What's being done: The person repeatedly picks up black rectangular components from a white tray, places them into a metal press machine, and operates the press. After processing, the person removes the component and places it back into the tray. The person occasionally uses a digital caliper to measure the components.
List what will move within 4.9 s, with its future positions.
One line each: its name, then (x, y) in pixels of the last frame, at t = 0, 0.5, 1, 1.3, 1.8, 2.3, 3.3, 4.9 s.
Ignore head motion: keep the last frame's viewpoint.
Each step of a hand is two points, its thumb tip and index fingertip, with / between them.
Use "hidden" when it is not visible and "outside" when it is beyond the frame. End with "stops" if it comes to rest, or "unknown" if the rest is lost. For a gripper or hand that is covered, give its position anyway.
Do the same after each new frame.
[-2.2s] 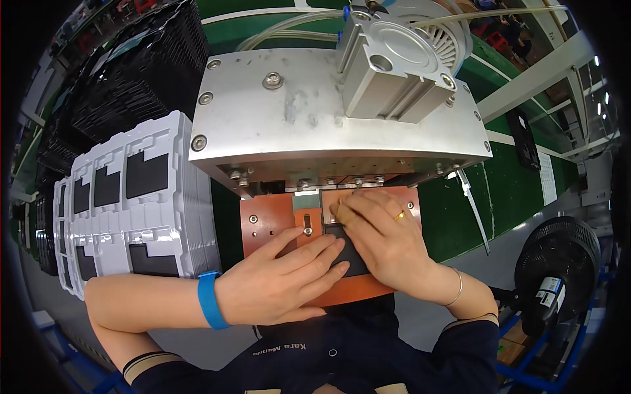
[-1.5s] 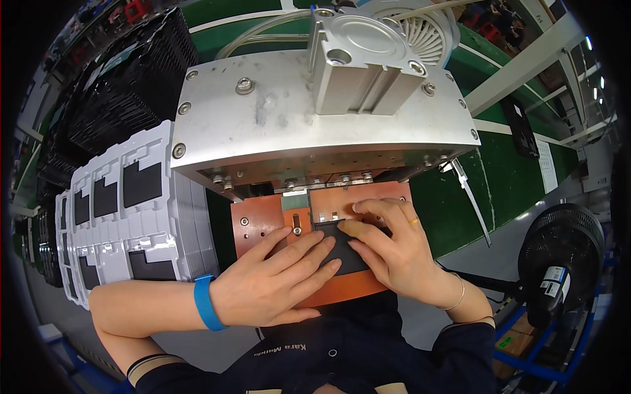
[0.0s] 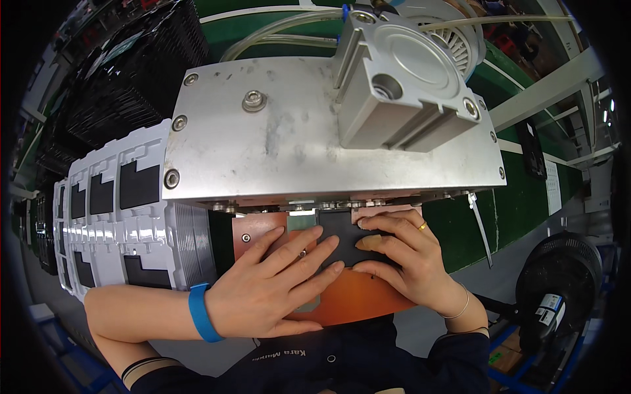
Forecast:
black L-shaped component: (346, 239) (358, 246) (259, 309) (105, 270) (112, 277) (106, 270) stops
black L-shaped component: (146, 273) (146, 273) (146, 273) (146, 273) (143, 273) (316, 292) (342, 276) (345, 240)
black L-shaped component: (83, 270) (83, 270) (83, 270) (83, 270) (83, 270) (90, 273) (72, 261) (105, 219)
left hand: (321, 328)/(335, 268) (315, 299)/(334, 254) (221, 298)/(224, 264) (88, 264)/(79, 245) (104, 269)/(88, 259) (115, 274)/(88, 252) (58, 222)/(60, 239) (314, 326)/(330, 274)
right hand: (359, 268)/(364, 245) (364, 265)/(367, 236) (296, 321)/(299, 289) (173, 290)/(160, 260) (161, 282)/(157, 254) (345, 295)/(347, 261) (351, 256)/(341, 245) (361, 269)/(369, 244)

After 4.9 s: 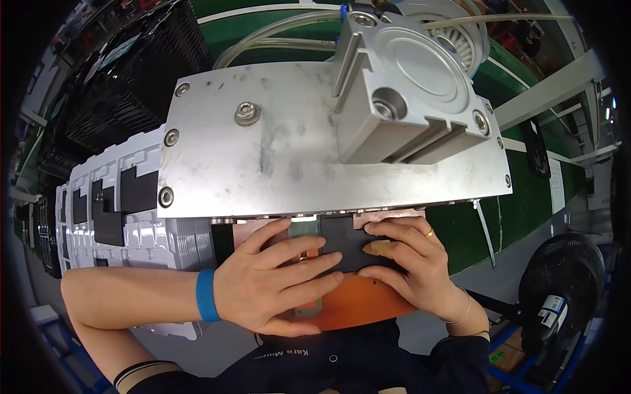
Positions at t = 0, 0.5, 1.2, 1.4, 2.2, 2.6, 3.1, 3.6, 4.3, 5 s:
black L-shaped component: (347, 244) (350, 250) (348, 245) (348, 243) (370, 270) (92, 258) (98, 269) (88, 275) stops
black L-shaped component: (107, 225) (107, 225) (107, 225) (107, 225) (107, 225) (107, 225) (104, 221) (347, 276) (344, 283) (344, 280)
left hand: (316, 330)/(332, 278) (316, 329)/(331, 279) (315, 324)/(330, 277) (316, 315)/(333, 274) (303, 322)/(305, 301) (77, 270)/(67, 243) (90, 275)/(85, 261) (95, 301)/(81, 282) (314, 331)/(336, 296) (310, 327)/(334, 296)
right hand: (364, 273)/(372, 249) (363, 275)/(371, 253) (363, 272)/(370, 252) (366, 268)/(368, 248) (387, 284)/(404, 259) (194, 295)/(181, 263) (120, 228)/(113, 209) (353, 285)/(353, 252) (353, 263)/(342, 247) (354, 260)/(344, 242)

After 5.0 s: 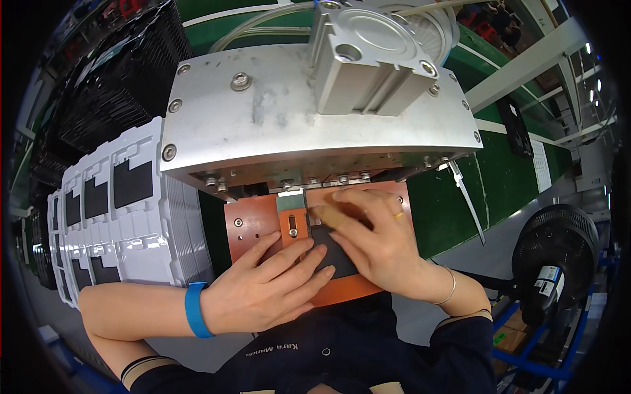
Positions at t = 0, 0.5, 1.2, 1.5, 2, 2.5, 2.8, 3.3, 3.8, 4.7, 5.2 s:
black L-shaped component: (335, 254) (335, 219) (335, 221) (337, 228) (339, 232) (339, 231) (340, 231) (332, 219) (361, 235) (320, 229) (323, 244)
digital caliper: (464, 192) (464, 192) (464, 192) (464, 192) (464, 192) (464, 192) (464, 192) (464, 192) (464, 192) (449, 171) (451, 223)
left hand: (306, 308)/(327, 273) (314, 311)/(324, 249) (313, 308)/(323, 251) (315, 309)/(324, 253) (313, 310)/(324, 254) (314, 308)/(324, 253) (316, 308)/(323, 253) (312, 301)/(324, 245) (308, 290)/(323, 243) (341, 252)/(335, 228) (344, 261)/(340, 250)
right hand: (343, 236)/(332, 216) (352, 249)/(351, 223) (350, 250)/(352, 225) (351, 253)/(353, 228) (350, 252)/(355, 229) (350, 252)/(357, 232) (350, 252)/(360, 234) (349, 245)/(355, 226) (371, 248)/(388, 221) (456, 191)/(463, 182) (448, 244)/(470, 211)

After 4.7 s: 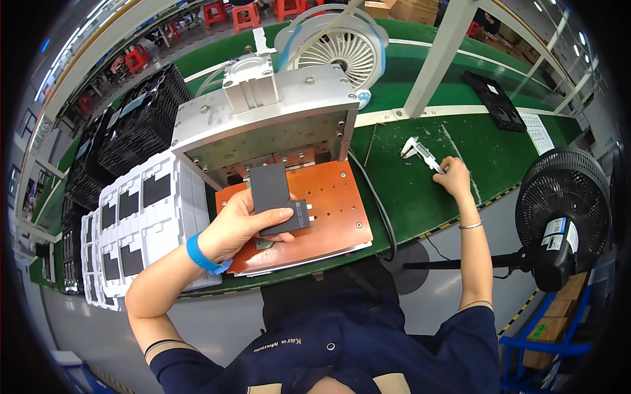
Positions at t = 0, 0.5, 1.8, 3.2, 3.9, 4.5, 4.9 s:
black L-shaped component: (131, 261) (131, 261) (131, 261) (131, 261) (143, 249) (134, 253) (108, 277)
black L-shaped component: (110, 267) (110, 267) (110, 267) (110, 267) (116, 261) (102, 266) (91, 303)
black L-shaped component: (276, 199) (277, 208) (277, 210) (170, 252) (178, 234) (177, 240) (134, 244)
white plastic tray: (138, 225) (138, 225) (138, 225) (138, 225) (147, 216) (144, 216) (106, 241)
digital caliper: (428, 160) (396, 186) (351, 209) (433, 166) (430, 166) stops
left hand: (289, 212)/(292, 202) (291, 217)/(295, 216) (288, 222)/(296, 216) (175, 279)/(163, 252) (107, 225)/(108, 239) (95, 216)/(102, 221) (74, 269)/(80, 264)
right hand: (440, 177)/(445, 167) (403, 208)/(415, 172) (364, 226)/(373, 191) (433, 164)/(443, 156) (432, 163)/(437, 157) (435, 163)/(439, 156) (439, 163)/(443, 157)

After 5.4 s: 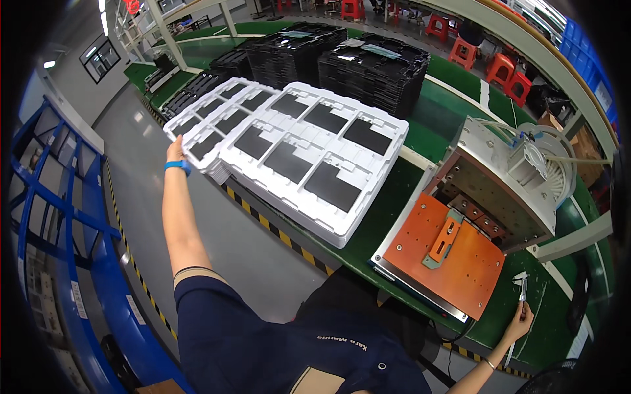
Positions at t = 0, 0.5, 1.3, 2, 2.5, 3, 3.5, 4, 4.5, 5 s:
black L-shaped component: (367, 136) (367, 136) (361, 134) (428, 208) (455, 262) (450, 266) (454, 264) (459, 251) (457, 254) (455, 258)
black L-shaped component: (289, 105) (289, 105) (293, 108) (328, 136) stops
left hand: (180, 133)/(185, 136) (197, 148)/(186, 144) (297, 102)/(295, 98) (348, 117)/(335, 122) (422, 266)/(434, 249) (415, 292)/(444, 273) (418, 285)/(436, 275) (420, 280)/(444, 263) (420, 283)/(443, 263) (419, 285)/(442, 264)
right hand: (522, 304)/(525, 303) (531, 306)/(540, 303) (368, 145)/(379, 130) (428, 223)/(441, 201) (459, 264)/(467, 253) (459, 263)/(463, 241) (458, 270)/(470, 249) (456, 271)/(470, 254) (455, 273)/(468, 257) (455, 274)/(468, 260)

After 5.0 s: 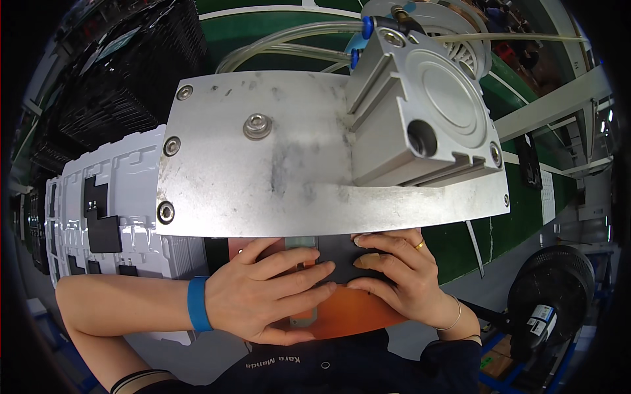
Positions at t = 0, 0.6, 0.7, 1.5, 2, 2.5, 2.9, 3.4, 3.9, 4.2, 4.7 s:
black L-shaped component: (343, 259) (363, 253) (367, 260) (84, 189) (79, 196) (71, 206) stops
black L-shaped component: (104, 232) (104, 232) (104, 232) (102, 227) (177, 304) (348, 284) (340, 291) (339, 288) (343, 254) (342, 255) (343, 260)
left hand: (309, 336)/(326, 290) (312, 318)/(333, 284) (312, 317)/(328, 277) (69, 183)/(57, 166) (80, 201)/(70, 180) (306, 344)/(321, 321) (312, 336)/(333, 303) (305, 328)/(323, 301) (309, 322)/(330, 281) (313, 325)/(331, 281) (314, 327)/(330, 284)
right hand: (353, 285)/(361, 263) (366, 281)/(372, 254) (367, 283)/(377, 258) (119, 233)/(111, 206) (234, 296)/(208, 282) (362, 267)/(361, 256) (351, 272)/(338, 252) (347, 269)/(340, 249) (355, 281)/(360, 256) (354, 283)/(361, 260) (354, 286)/(365, 267)

